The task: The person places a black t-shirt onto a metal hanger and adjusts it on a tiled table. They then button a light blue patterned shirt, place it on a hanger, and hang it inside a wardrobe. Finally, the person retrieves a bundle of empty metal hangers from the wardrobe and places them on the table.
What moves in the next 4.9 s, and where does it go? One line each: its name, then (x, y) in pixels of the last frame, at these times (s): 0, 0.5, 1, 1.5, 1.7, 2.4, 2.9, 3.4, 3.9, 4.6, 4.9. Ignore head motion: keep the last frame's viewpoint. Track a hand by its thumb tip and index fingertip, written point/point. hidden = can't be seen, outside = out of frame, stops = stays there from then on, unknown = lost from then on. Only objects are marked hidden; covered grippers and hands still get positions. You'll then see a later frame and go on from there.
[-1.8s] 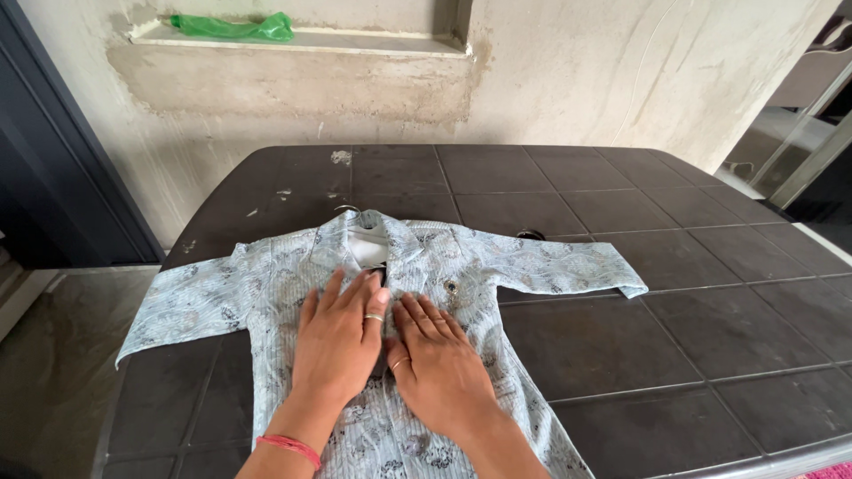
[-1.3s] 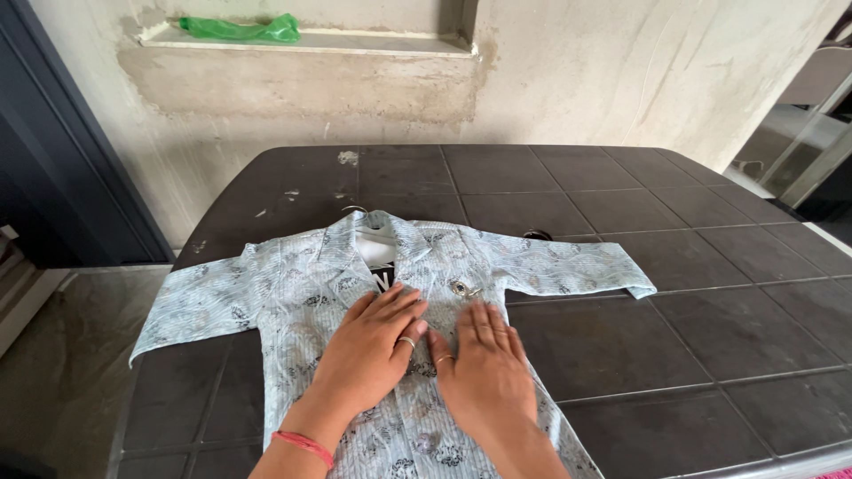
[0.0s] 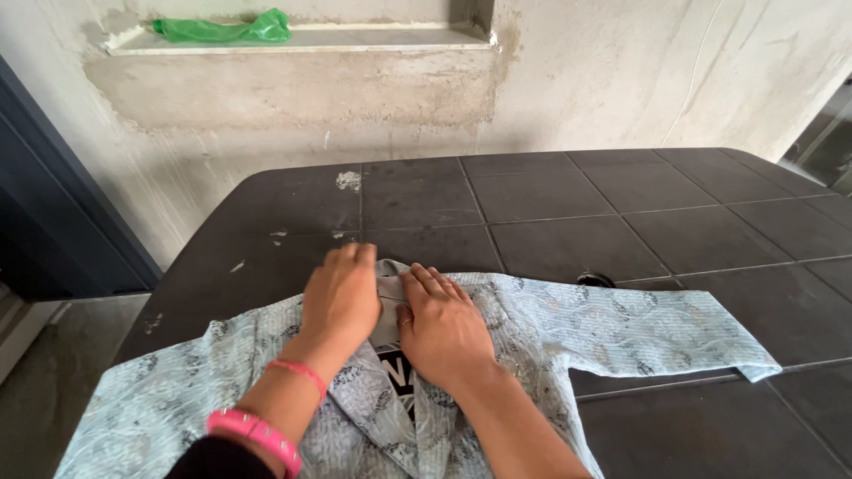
light blue patterned shirt: (386, 399) (394, 400) outside hidden hidden hidden hidden hidden hidden hidden hidden
metal hanger: (360, 238) (367, 214) hidden hidden hidden hidden hidden hidden hidden hidden hidden
left hand: (364, 275)/(369, 247) (381, 244)/(367, 243) (449, 7)/outside unknown
right hand: (406, 306)/(409, 272) (418, 310)/(407, 259) (526, 225)/outside unknown

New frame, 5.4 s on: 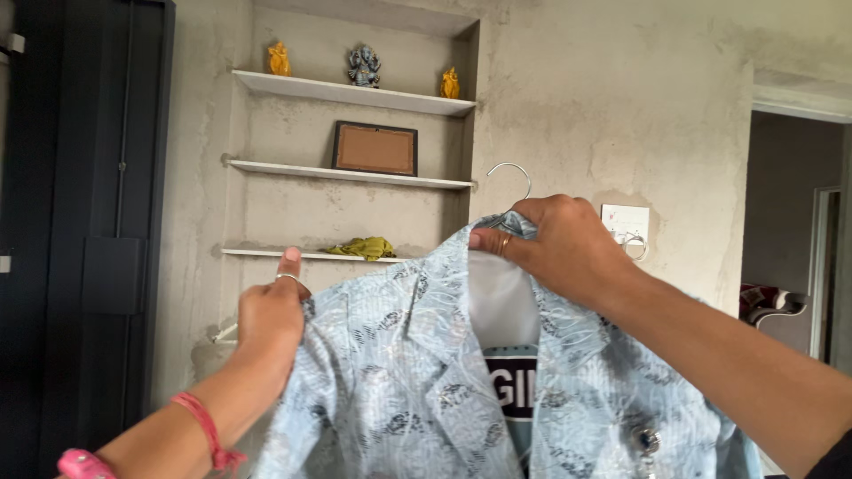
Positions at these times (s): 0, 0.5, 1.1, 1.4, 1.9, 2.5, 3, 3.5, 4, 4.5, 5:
light blue patterned shirt: (499, 379) (512, 385) (463, 405) (448, 404) (440, 404) (450, 398) (422, 386) (431, 392) (447, 393) (438, 397) (510, 393)
metal hanger: (520, 190) (497, 200) (495, 235) (501, 231) (485, 231) (467, 214) (444, 199) (474, 206) (472, 203) (482, 210) (520, 206)
left hand: (295, 255)/(312, 304) (318, 318)/(323, 368) (464, 283)/(462, 281) (481, 279)/(474, 276) (472, 278)/(447, 279) (456, 260)/(429, 264) (443, 247)/(405, 256) (459, 257)/(435, 259) (461, 252)/(439, 256) (471, 262)/(440, 259) (441, 276)/(424, 324)
right hand: (473, 241)/(512, 250) (469, 261)/(503, 250) (510, 288)/(515, 303) (575, 387)/(564, 369) (588, 337)/(585, 341) (554, 308)/(542, 308) (634, 355)/(613, 349) (618, 357)/(599, 343) (568, 290)/(560, 313) (516, 310)/(522, 299) (504, 262)/(507, 264)

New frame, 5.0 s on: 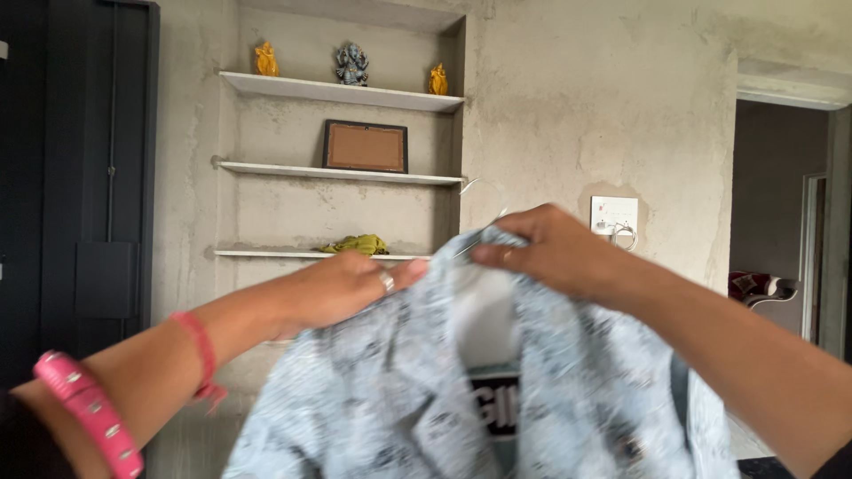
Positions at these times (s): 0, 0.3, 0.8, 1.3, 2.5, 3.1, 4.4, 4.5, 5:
light blue patterned shirt: (486, 386) (501, 368) (504, 357) (496, 365) (449, 386) (488, 402) (529, 407) (537, 407) (493, 409)
metal hanger: (495, 200) (526, 189) (536, 179) (551, 240) (541, 255) (548, 260) (564, 267) (562, 267) (541, 266)
left hand: (415, 271)/(402, 319) (394, 266)/(411, 301) (370, 246)/(385, 271) (376, 267)/(367, 306) (329, 281)/(303, 294) (354, 358)/(313, 361) (365, 341)/(308, 388) (375, 317)/(345, 357) (532, 282)/(508, 299)
right hand: (479, 256)/(483, 258) (498, 236)/(500, 238) (509, 204)/(514, 223) (541, 202)/(520, 200) (486, 234)/(510, 239) (495, 243)/(518, 239) (515, 253)/(532, 247) (514, 257)/(530, 249) (497, 251)/(511, 247)

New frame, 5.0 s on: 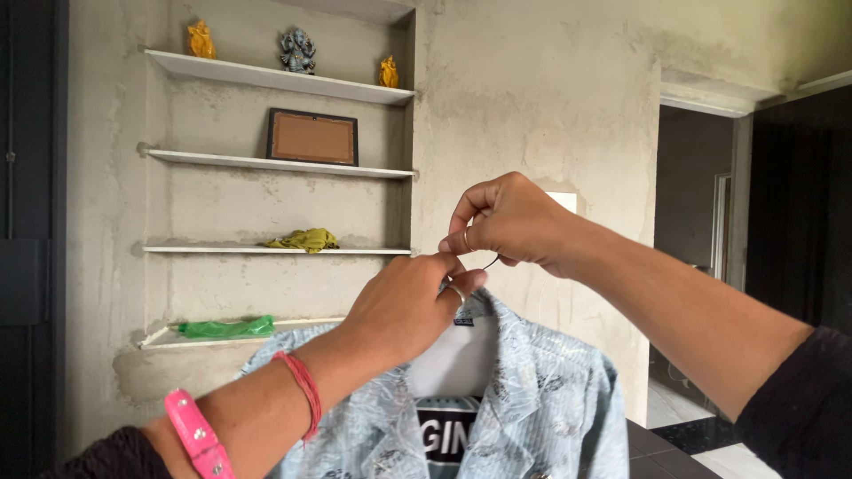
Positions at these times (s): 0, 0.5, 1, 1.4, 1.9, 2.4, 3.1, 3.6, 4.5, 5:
light blue patterned shirt: (446, 406) (420, 404) (384, 396) (365, 386) (351, 385) (348, 378) (345, 383) (371, 390) (474, 372) (493, 363)
metal hanger: (490, 262) (464, 254) (435, 229) (415, 208) (404, 198) (404, 185) (391, 187) (423, 194) (485, 203) (508, 192)
left hand: (481, 278)/(459, 295) (448, 291)/(438, 295) (428, 256)/(406, 272) (406, 233)/(384, 249) (396, 225)/(378, 237) (395, 216)/(377, 225) (380, 215)/(360, 227) (414, 222)/(393, 232) (321, 358)/(317, 352) (383, 382)/(359, 379)
right hand: (448, 248)/(461, 243) (440, 242)/(446, 252) (478, 320)/(476, 304) (542, 334)/(520, 311) (504, 337)/(516, 317) (533, 341)/(516, 318) (482, 339)/(487, 351) (406, 283)/(418, 280) (468, 262)/(479, 268) (482, 246)/(509, 225)

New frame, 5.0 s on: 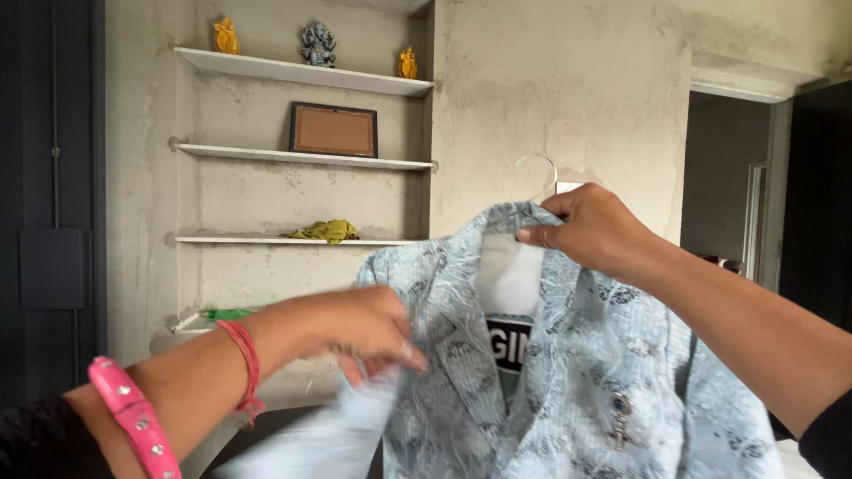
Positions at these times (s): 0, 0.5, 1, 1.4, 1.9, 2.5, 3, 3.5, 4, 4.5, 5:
light blue patterned shirt: (532, 353) (534, 350) (517, 351) (496, 342) (472, 340) (422, 336) (363, 291) (266, 264) (175, 241) (109, 206) (17, 182)
metal hanger: (547, 182) (552, 170) (524, 169) (507, 166) (471, 175) (402, 172) (305, 154) (218, 134) (130, 106) (57, 79) outside
left hand: (423, 368)/(398, 366) (392, 233)/(405, 222) (424, 237)/(415, 247) (428, 208)/(433, 207) (460, 202)/(435, 223) (382, 210)/(368, 219) (288, 206)/(271, 195) (195, 184)/(183, 169) (88, 144)/(91, 135) (30, 121)/(25, 114) outside
right hand: (520, 236)/(546, 216) (522, 226)/(537, 211) (503, 228)/(514, 233) (487, 227)/(494, 234) (460, 241)/(474, 240) (387, 236)/(396, 240) (305, 208)/(321, 203) (210, 181)/(230, 182) (105, 150)/(130, 158) (52, 126)/(55, 122) outside

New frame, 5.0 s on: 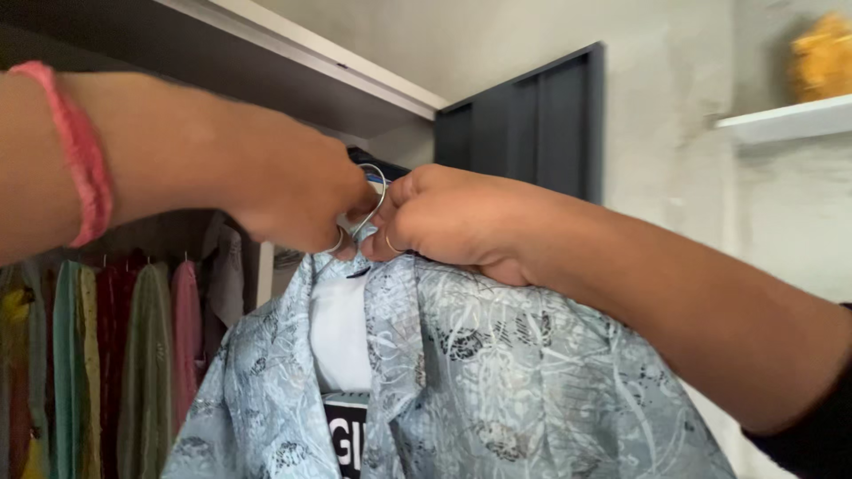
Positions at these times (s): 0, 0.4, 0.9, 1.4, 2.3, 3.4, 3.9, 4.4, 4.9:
light blue patterned shirt: (419, 373) (419, 340) (417, 307) (415, 318) (300, 284) (253, 248) (260, 251) (274, 255) (250, 266)
metal hanger: (377, 193) (375, 202) (365, 152) (339, 165) (228, 154) hidden hidden hidden (242, 144)
grey printed t-shirt on a hanger: (224, 286) (224, 286) (224, 286) (178, 348) (146, 283) (177, 241) (200, 234) (209, 237) (199, 248)
left hand: (326, 243)/(338, 236) (347, 249)/(349, 248) (264, 200)/(250, 211) (266, 251)/(262, 247) (183, 196)/(188, 171) (205, 168)/(205, 158) (214, 160)/(225, 132) (235, 172)/(243, 131) (218, 206)/(216, 185)
right hand: (370, 254)/(371, 254) (372, 257)/(366, 251) (362, 200)/(361, 189) (329, 216)/(335, 204) (256, 173)/(264, 173) (231, 147)/(231, 149) (228, 150)/(230, 148) (232, 157)/(236, 155) (230, 177)/(240, 173)

